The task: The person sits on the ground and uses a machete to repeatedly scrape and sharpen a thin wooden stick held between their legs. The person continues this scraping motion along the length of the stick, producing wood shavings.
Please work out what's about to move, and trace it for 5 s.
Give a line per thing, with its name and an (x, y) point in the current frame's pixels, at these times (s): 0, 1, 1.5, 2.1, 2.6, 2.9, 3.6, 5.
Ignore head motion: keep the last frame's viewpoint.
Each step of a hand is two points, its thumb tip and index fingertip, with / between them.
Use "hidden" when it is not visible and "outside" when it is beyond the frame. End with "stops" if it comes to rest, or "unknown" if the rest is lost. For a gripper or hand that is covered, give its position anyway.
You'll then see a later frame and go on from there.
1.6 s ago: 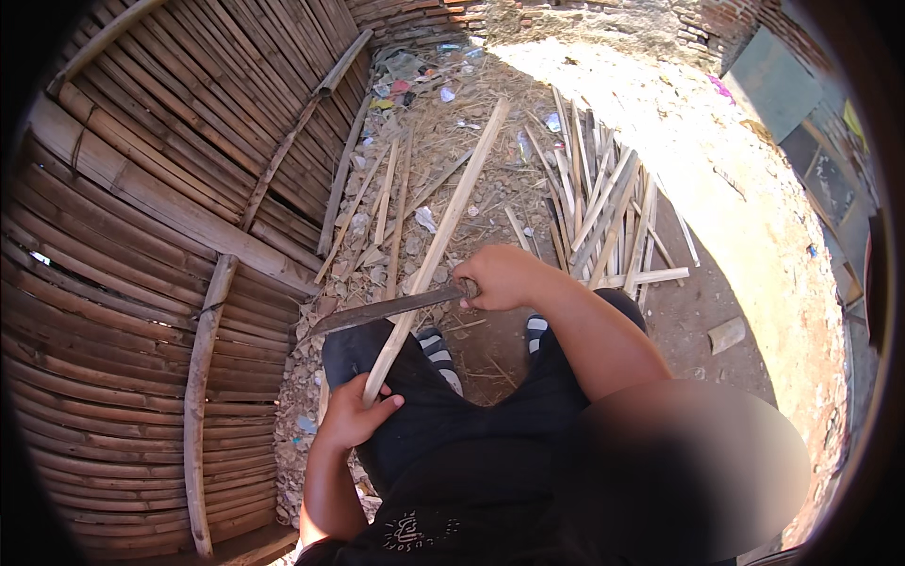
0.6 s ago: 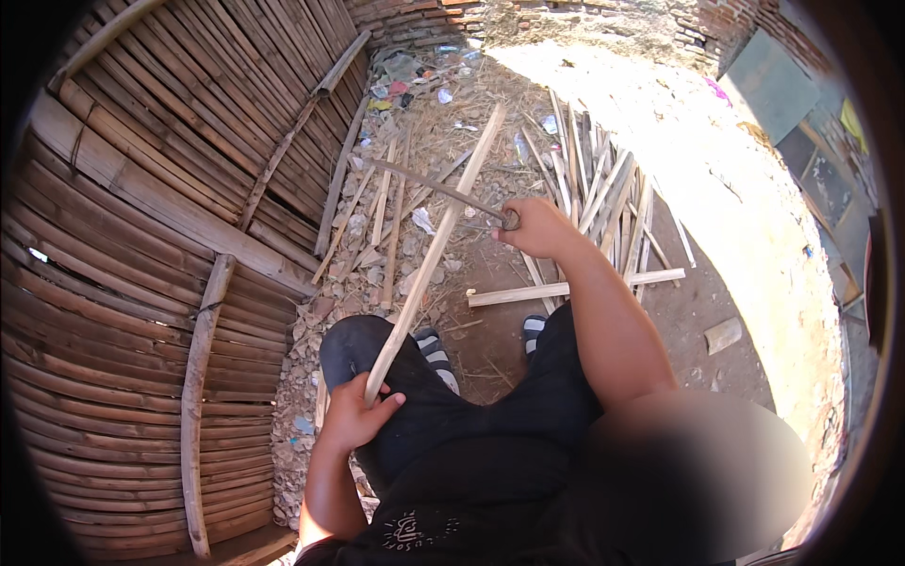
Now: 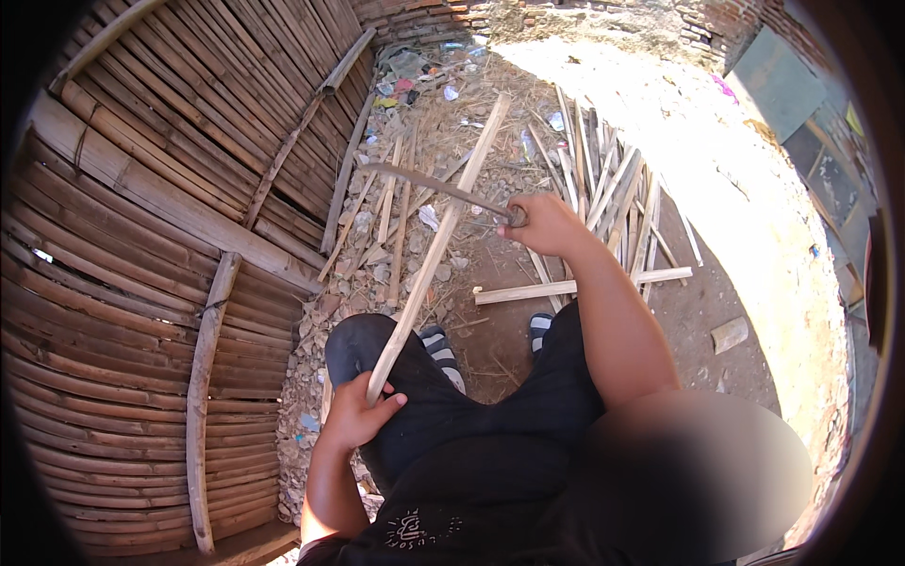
machete: (445, 190) (563, 106) (651, 244) (603, 280) (583, 276) (588, 273) (651, 244) (639, 215)
pale bamboo strip: (441, 241) (377, 217) (375, 227) stops
long thin bamboo strip: (622, 219) (622, 219) (622, 219) (622, 219) (617, 228) (618, 228) (642, 229) (438, 199)
left hand: (403, 399)/(387, 394) (362, 259)/(351, 246) (315, 322)/(311, 318) (338, 290)/(333, 282) (343, 293)/(337, 288) (342, 295)/(337, 291) (351, 291)/(346, 287) (485, 285)/(484, 263)
right hand: (500, 236)/(512, 215) (552, 172)/(567, 181) (633, 273)/(642, 277) (589, 311)/(596, 316) (571, 307)/(576, 312) (573, 300)/(576, 305) (622, 288)/(626, 285) (577, 329)/(575, 318)

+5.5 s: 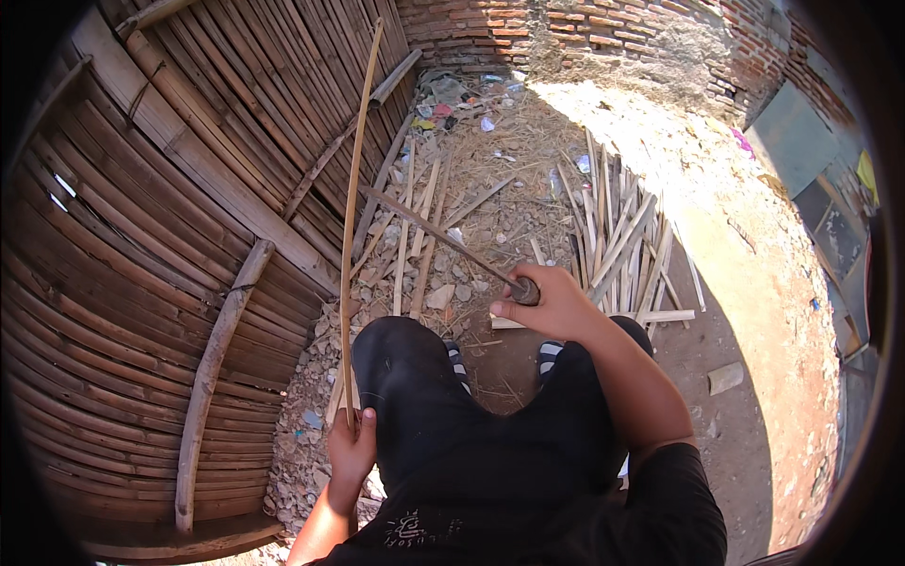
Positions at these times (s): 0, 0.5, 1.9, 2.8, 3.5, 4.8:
machete: (450, 243) (424, 305) (502, 219) (445, 272) (437, 298) (458, 257)
long thin bamboo strip: (351, 212) (452, 254) (481, 257) stops
left hand: (368, 410)/(363, 419) (383, 420)/(371, 437) (384, 415)/(367, 430) stops
right hand: (497, 307)/(511, 291) (485, 314)/(493, 294) (523, 266)/(537, 249) (507, 308)/(515, 285) (503, 321)/(508, 297) (512, 299)/(518, 275)

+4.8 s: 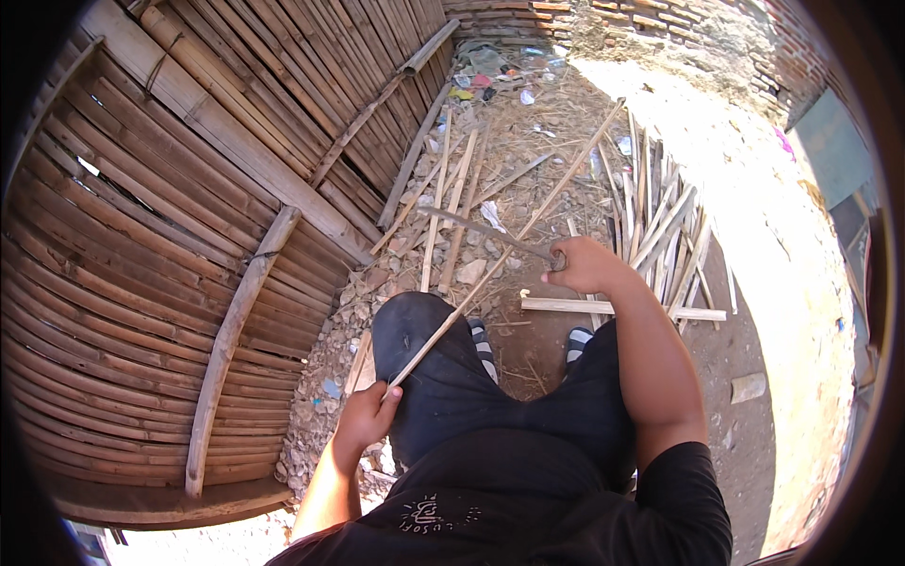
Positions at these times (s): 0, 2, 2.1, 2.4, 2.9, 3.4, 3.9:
machete: (492, 233) (528, 206) (501, 213) (666, 144) (797, 434) (758, 278) (717, 246)
long thin bamboo strip: (515, 243) (515, 246) (513, 248) (516, 235) (544, 250) (619, 291) (602, 349)
left hand: (400, 389)/(385, 404) (408, 400)/(386, 408) (408, 400)/(386, 407) (403, 400)/(385, 407) (397, 398)/(373, 404) (459, 396)/(425, 382) (321, 366)/(310, 356)
right hand: (545, 282)/(553, 257) (561, 256)/(574, 238) (552, 273)/(564, 252) (657, 221)/(663, 227) (798, 408)/(791, 416) (721, 333)/(710, 328) (688, 315)/(682, 313)

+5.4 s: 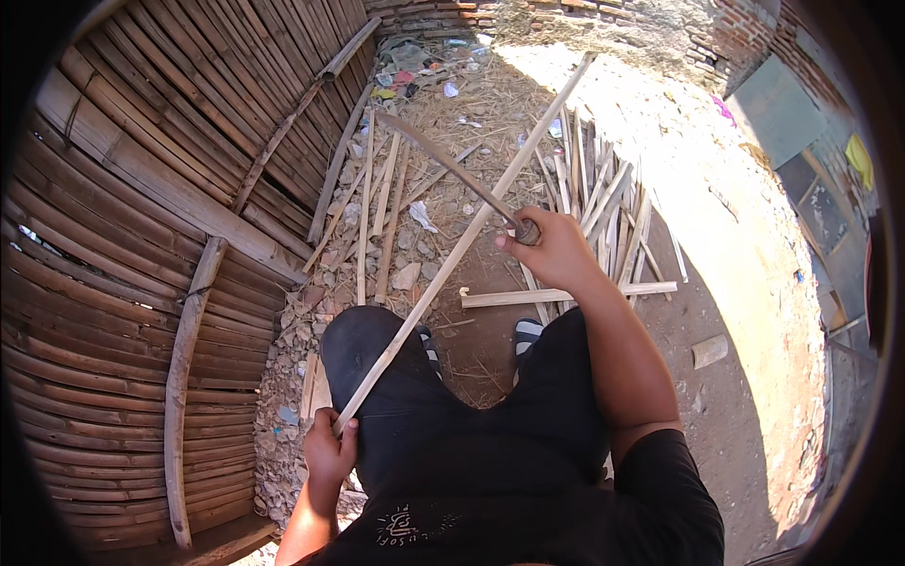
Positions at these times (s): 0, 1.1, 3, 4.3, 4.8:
machete: (455, 170) (775, 359) (411, 308) (459, 194) (460, 195)
right hand: (502, 248)/(517, 230) (763, 355)/(764, 361) (484, 318)/(485, 290) (508, 260)/(512, 239) (510, 262)/(515, 241)

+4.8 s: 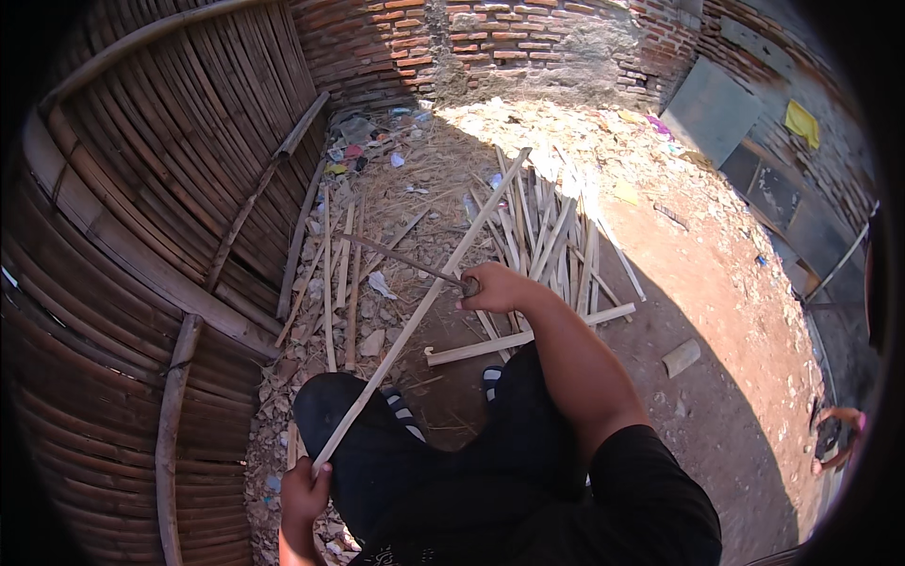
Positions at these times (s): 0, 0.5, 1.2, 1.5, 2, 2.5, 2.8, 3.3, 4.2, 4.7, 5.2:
machete: (406, 260) (400, 279) (381, 341) (420, 248) (432, 248) (413, 259) (383, 317) (408, 273) (396, 293) (383, 308) (404, 250)
right hand: (459, 315)/(462, 295) (454, 321)/(455, 298) (451, 349)/(452, 324) (465, 302)/(474, 283) (463, 302)/(471, 282) (459, 310)/(466, 290) (449, 341)/(451, 316) (461, 316)/(466, 293) (456, 327)/(461, 306) (450, 335)/(455, 313) (444, 320)/(441, 311)

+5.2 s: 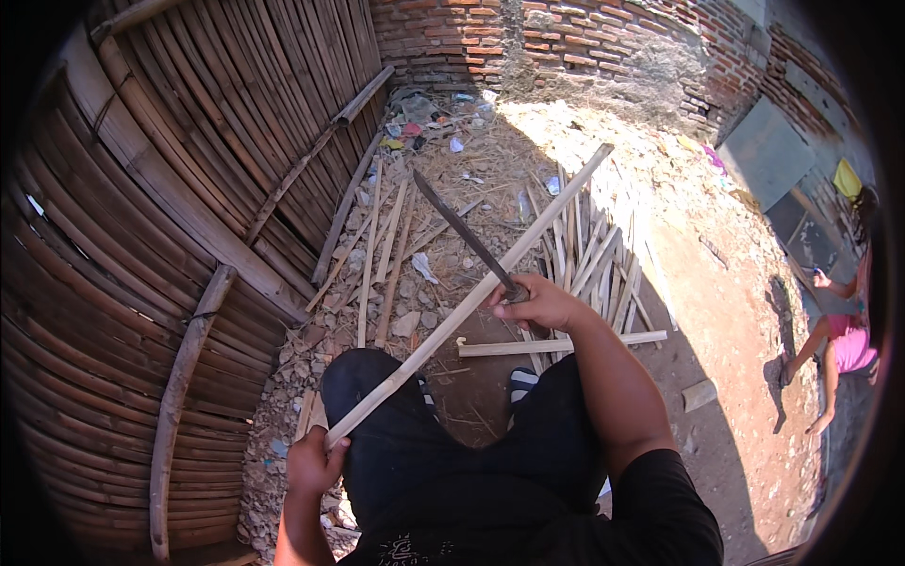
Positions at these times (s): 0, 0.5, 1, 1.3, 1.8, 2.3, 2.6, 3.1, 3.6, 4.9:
machete: (470, 238) (481, 196) (478, 207) (472, 210) (473, 213) (472, 213) (472, 214) (469, 214) (466, 215) (492, 192)
long thin bamboo strip: (481, 291) (433, 313) (435, 308) (432, 307) (433, 307) (432, 306) (434, 305) (435, 302) (442, 294) (457, 277)
left hand: (346, 441)/(325, 443) (274, 517)/(280, 531) (317, 540)/(319, 547) (318, 541)/(320, 547) (322, 537)/(325, 542) (323, 535)/(325, 540) (324, 540)/(327, 544) (328, 546)/(334, 554) (261, 481)/(255, 483) (333, 392)/(315, 377)
right hand: (497, 315)/(495, 305) (477, 255)/(472, 249) (477, 269)/(469, 258) (472, 273)/(467, 259) (475, 275)/(469, 261) (475, 277)/(468, 262) (475, 279)/(470, 265) (475, 280)/(470, 264) (480, 280)/(477, 262) (483, 280)/(474, 263)

